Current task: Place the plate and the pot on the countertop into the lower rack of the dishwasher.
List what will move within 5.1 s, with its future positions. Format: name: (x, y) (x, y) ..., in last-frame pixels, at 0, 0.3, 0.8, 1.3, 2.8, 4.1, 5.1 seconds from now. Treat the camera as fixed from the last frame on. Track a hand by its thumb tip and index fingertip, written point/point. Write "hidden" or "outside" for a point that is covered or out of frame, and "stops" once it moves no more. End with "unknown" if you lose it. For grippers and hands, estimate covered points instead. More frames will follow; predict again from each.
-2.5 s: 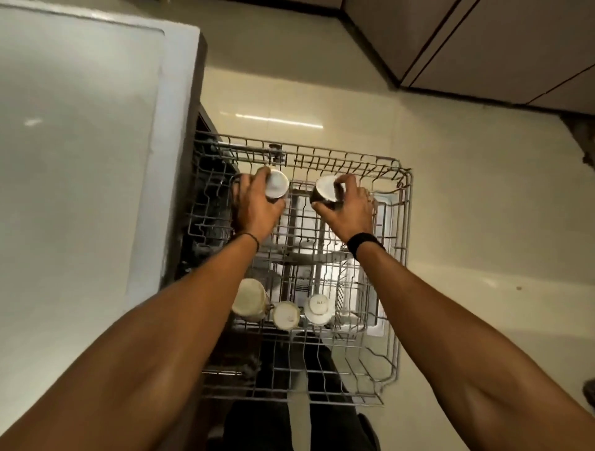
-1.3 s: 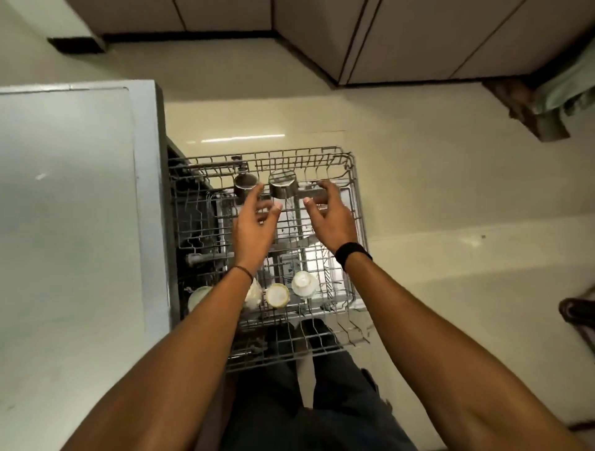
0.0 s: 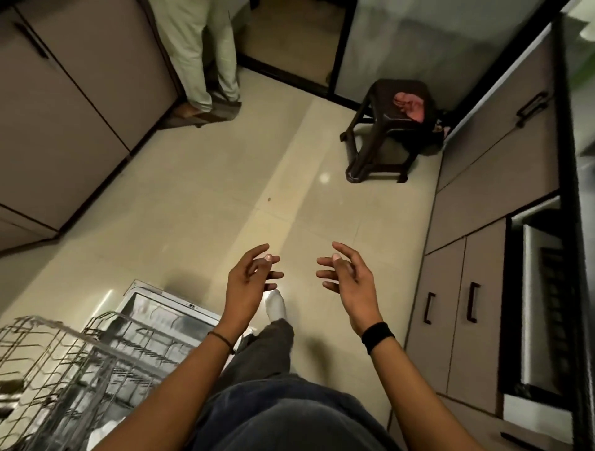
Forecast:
upper dishwasher rack: (56, 395) (56, 395) (56, 395) (56, 395) outside outside outside
left hand: (267, 256)/(269, 246) (228, 202)/(231, 195) (72, 178)/(80, 174) outside (113, 364)/(114, 352) outside (71, 440)/outside
right hand: (336, 256)/(332, 245) (290, 185)/(285, 181) (120, 125)/(116, 132) outside (76, 347)/(90, 344) outside outside

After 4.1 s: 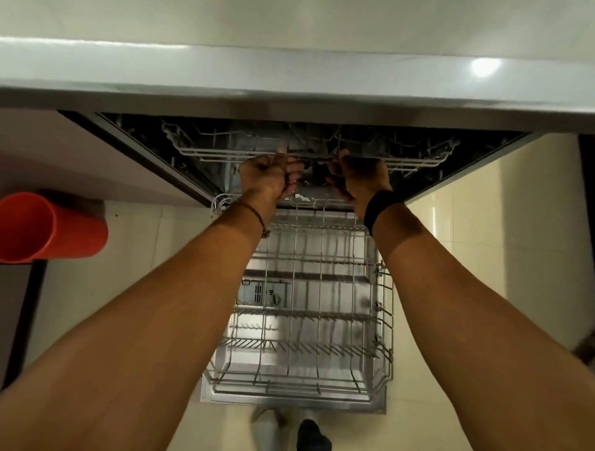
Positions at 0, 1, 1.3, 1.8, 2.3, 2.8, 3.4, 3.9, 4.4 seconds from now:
upper dishwasher rack: (311, 141) (286, 154) stops

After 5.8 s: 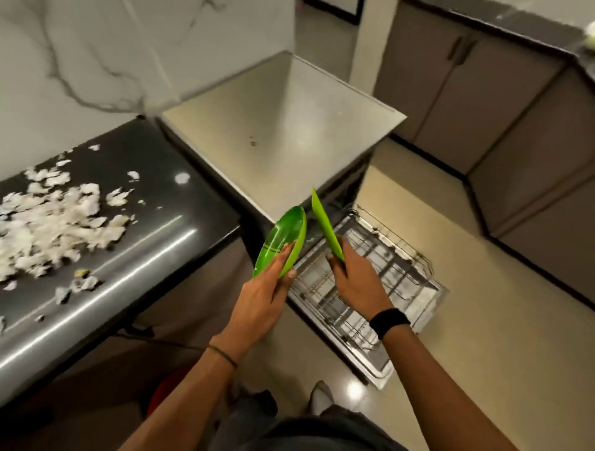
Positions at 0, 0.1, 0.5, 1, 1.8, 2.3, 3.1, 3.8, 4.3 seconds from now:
green leaf-shaped plate: (326, 226) (362, 236) (381, 243) (342, 240) (338, 250) stops
round green plate: (281, 244) (313, 247) (336, 257) (327, 256) (321, 258) (320, 258) (332, 253) stops
left hand: (293, 274)/(291, 242) (319, 278)/(321, 248) (344, 272)/(350, 265) (330, 261)/(334, 263) (327, 266)/(331, 267) (326, 267)/(329, 267) (338, 255)/(344, 256) (339, 258)/(341, 261) (344, 258)/(348, 256)
right hand: (330, 257)/(332, 237) (363, 261)/(366, 244) (385, 263)/(385, 247) (345, 251)/(343, 240) (335, 253)/(333, 245) (336, 255)/(333, 245) (345, 241)/(345, 246) (359, 243)/(352, 250) (359, 243)/(353, 248)

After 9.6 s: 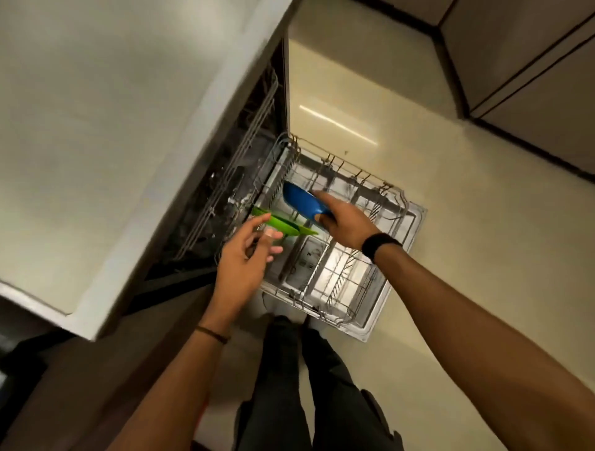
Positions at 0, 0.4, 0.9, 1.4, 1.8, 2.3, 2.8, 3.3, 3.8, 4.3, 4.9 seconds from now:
blue frying pan with black interior: (308, 203) (281, 201) (282, 203) (282, 200) (284, 197) (288, 194) (292, 196) stops
left hand: (268, 232)/(270, 215) (267, 222)/(267, 210) (274, 221)/(276, 213) (270, 227)/(273, 220) (272, 227)/(275, 220) (277, 227)/(281, 219) (285, 257)/(292, 240) (230, 370)/(241, 331) outside outside outside
right hand: (320, 214)/(313, 189) (284, 198)/(276, 181) (285, 199)/(291, 191) (287, 200)/(291, 200) (289, 205)/(297, 194) (301, 202)/(310, 197) (348, 241)/(339, 226) (360, 359)/(328, 312) outside outside outside

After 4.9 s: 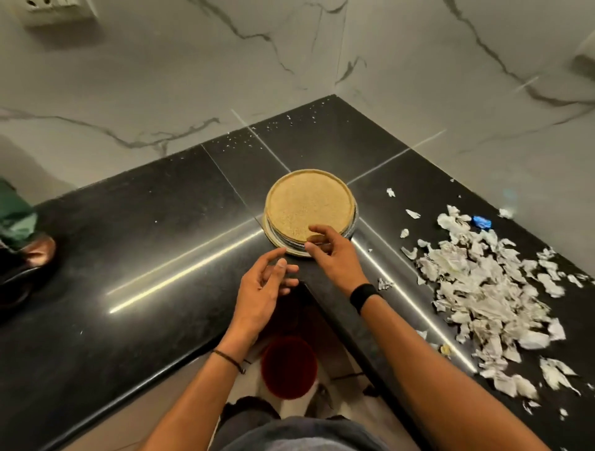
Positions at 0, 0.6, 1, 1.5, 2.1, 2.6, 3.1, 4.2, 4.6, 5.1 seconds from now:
tan round plate: (310, 206) (302, 210) (332, 205) (367, 247) (410, 294) outside outside outside outside outside
grey speckled plate: (302, 244) (302, 244) (302, 244) (308, 213) (338, 223) outside outside outside outside outside
left hand: (283, 261)/(286, 249) (243, 249)/(250, 241) (292, 235)/(290, 216) (322, 257)/(324, 216) (338, 258)/(360, 232) outside outside outside outside outside
right hand: (305, 246)/(308, 229) (272, 241)/(279, 214) (318, 227)/(320, 205) (347, 274)/(356, 249) (385, 328)/(404, 303) outside outside outside outside outside

